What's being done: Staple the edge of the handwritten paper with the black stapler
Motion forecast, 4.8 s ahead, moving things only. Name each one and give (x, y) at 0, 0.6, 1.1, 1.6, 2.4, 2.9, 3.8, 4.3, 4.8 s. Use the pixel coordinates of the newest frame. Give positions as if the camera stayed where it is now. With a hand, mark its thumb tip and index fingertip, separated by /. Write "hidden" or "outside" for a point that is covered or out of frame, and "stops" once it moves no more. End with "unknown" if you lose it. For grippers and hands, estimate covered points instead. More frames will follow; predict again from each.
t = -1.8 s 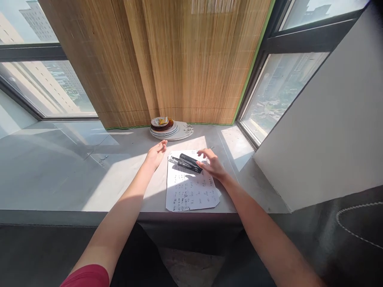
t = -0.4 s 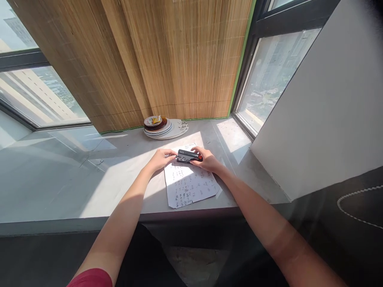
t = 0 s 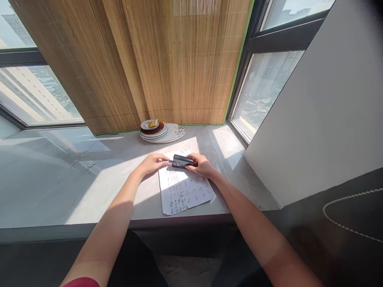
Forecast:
black stapler: (184, 162) (182, 164) (186, 162) (196, 155) (180, 161) (167, 163) (162, 165) (160, 165) (146, 165)
handwritten white paper: (184, 185) (184, 185) (184, 185) (168, 191) (175, 198) stops
left hand: (170, 163)/(171, 162) (174, 165)/(180, 158) (173, 167)/(177, 161) (177, 167)/(184, 163) (180, 170)/(193, 167) (187, 174)/(194, 172) (187, 173)/(194, 172) (186, 173)/(192, 173) (167, 153)/(175, 154)
right hand: (187, 166)/(186, 161) (184, 167)/(186, 166) (192, 163)/(188, 157) (207, 156)/(204, 150) (202, 158)/(196, 154) (195, 158)/(187, 154) (198, 158)/(187, 156) (196, 162)/(187, 154) (203, 155)/(205, 148)

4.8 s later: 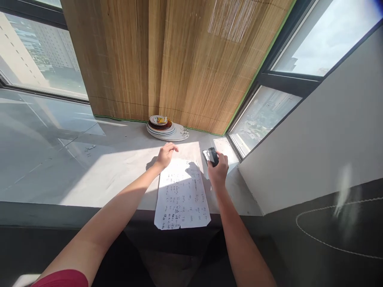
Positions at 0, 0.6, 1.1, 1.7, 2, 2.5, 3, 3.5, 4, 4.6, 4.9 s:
black stapler: (212, 157) (209, 178) (170, 169) (170, 169) (170, 169) (170, 169) (194, 162) (188, 158) (194, 165) (189, 164) (187, 165)
handwritten white paper: (182, 191) (199, 191) (198, 184) (145, 183) (160, 184) (180, 179) stops
left hand: (174, 150)/(180, 153) (165, 148)/(169, 151) (156, 145)/(158, 149) (116, 156)/(123, 153) (117, 155)/(124, 153) (169, 166)/(176, 161) (167, 166)/(173, 157) (167, 164)/(172, 158) (166, 164)/(170, 157) (162, 163)/(168, 156) (159, 156)/(165, 149)
right hand: (208, 159)/(210, 153) (200, 167)/(202, 166) (202, 158)/(199, 153) (150, 151)/(148, 145) (166, 154)/(163, 149) (189, 154)/(186, 153) (185, 167)/(182, 160) (185, 164)/(182, 158) (185, 164)/(182, 158) (190, 160)/(187, 157) (196, 158)/(192, 166)

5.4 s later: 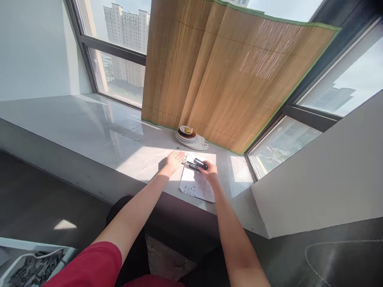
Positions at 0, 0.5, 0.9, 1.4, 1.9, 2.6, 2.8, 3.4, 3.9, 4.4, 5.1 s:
black stapler: (197, 165) (184, 163) (197, 170) (197, 172) (197, 173) (197, 173) (197, 173) (197, 173) (200, 176) (201, 176) (205, 169)
left hand: (175, 153)/(184, 153) (173, 153)/(180, 150) (180, 155)/(182, 151) (191, 160)/(194, 157) (183, 152)/(182, 155) (178, 147)/(181, 146) (177, 151)/(182, 149) (191, 155)/(193, 156) (193, 158)/(196, 155) (191, 156)/(195, 155) (191, 152)/(193, 152)
right hand: (200, 168)/(201, 166) (192, 169)/(185, 167) (200, 173)/(203, 171) (188, 161)/(184, 160) (218, 161)/(220, 165) (223, 162)/(223, 166) (212, 163)/(213, 168) (200, 174)/(199, 170) (205, 174)/(202, 176) (206, 173)/(201, 174) (207, 170)/(208, 170)

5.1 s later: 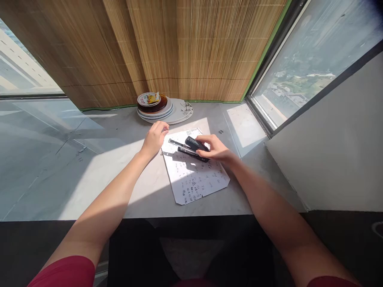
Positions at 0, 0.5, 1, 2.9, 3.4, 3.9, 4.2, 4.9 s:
black stapler: (194, 149) (195, 144) (196, 144) (204, 130) (204, 134) (199, 137) (191, 137) (186, 139)
handwritten white paper: (193, 167) (193, 167) (193, 167) (193, 167) (181, 171) (170, 178) (173, 180) (173, 180)
left hand: (166, 132)/(168, 131) (174, 136)/(179, 134) (178, 139)/(180, 139) (171, 140)/(177, 139) (177, 144)/(188, 141) (188, 154)/(196, 147) (190, 157)/(197, 147) (192, 159)/(198, 148)
right hand: (197, 152)/(199, 150) (196, 148)/(194, 145) (196, 148)/(194, 145) (210, 130)/(204, 126) (210, 133)/(202, 129) (205, 136)/(196, 132) (200, 138)/(189, 131) (198, 139)/(188, 133)

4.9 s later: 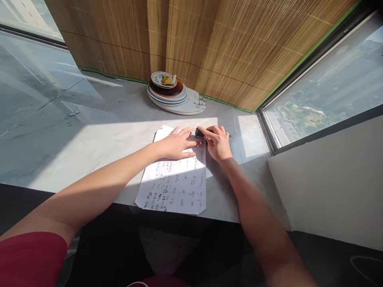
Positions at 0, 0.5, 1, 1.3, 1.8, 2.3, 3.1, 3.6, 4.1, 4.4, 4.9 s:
black stapler: (200, 133) (199, 134) (212, 131) (215, 130) (166, 157) (216, 179) (216, 179) (216, 179) (216, 179) (173, 205) (198, 200)
handwritten white paper: (174, 173) (174, 173) (174, 173) (174, 173) (174, 173) (174, 173) (198, 177) (134, 167) (174, 183) (181, 195) (181, 195)
left hand: (195, 155)/(202, 146) (195, 155)/(201, 146) (195, 155)/(201, 144) (176, 106)/(175, 127) (129, 84)/(146, 111) (153, 98)/(147, 109) (141, 114)/(134, 126) (90, 128)/(94, 137) (127, 143)/(135, 142) (159, 151)/(167, 141) (163, 149)/(170, 143)
right hand: (205, 137)/(196, 127) (204, 136)/(193, 129) (212, 137)/(208, 126) (211, 135)/(214, 131) (180, 155)/(182, 150) (239, 139)/(236, 144) (196, 135)/(199, 128) (141, 128)/(145, 115) (176, 137)/(175, 126) (180, 147)/(179, 142) (197, 152)/(194, 149)

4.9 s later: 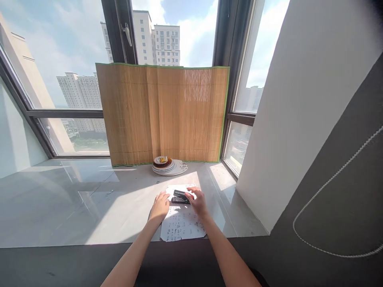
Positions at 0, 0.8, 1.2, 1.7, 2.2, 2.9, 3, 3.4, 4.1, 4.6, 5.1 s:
left hand: (168, 200)/(172, 195) (154, 190)/(157, 185) (156, 189)/(163, 186) (160, 191)/(166, 191) (164, 194)/(166, 191) (164, 193)/(166, 192) (168, 193)/(170, 194) (176, 204)/(177, 210) (168, 192)/(166, 201) (163, 185)/(162, 184) (169, 181)/(170, 180)
right hand: (188, 193)/(186, 192) (194, 191)/(198, 201) (183, 200)/(183, 193) (185, 199)/(179, 197) (184, 202)/(176, 203) (188, 197)/(186, 192) (187, 198)/(185, 193) (177, 209)/(172, 206) (204, 181)/(204, 181) (205, 177)/(204, 178) (193, 188)/(189, 184)

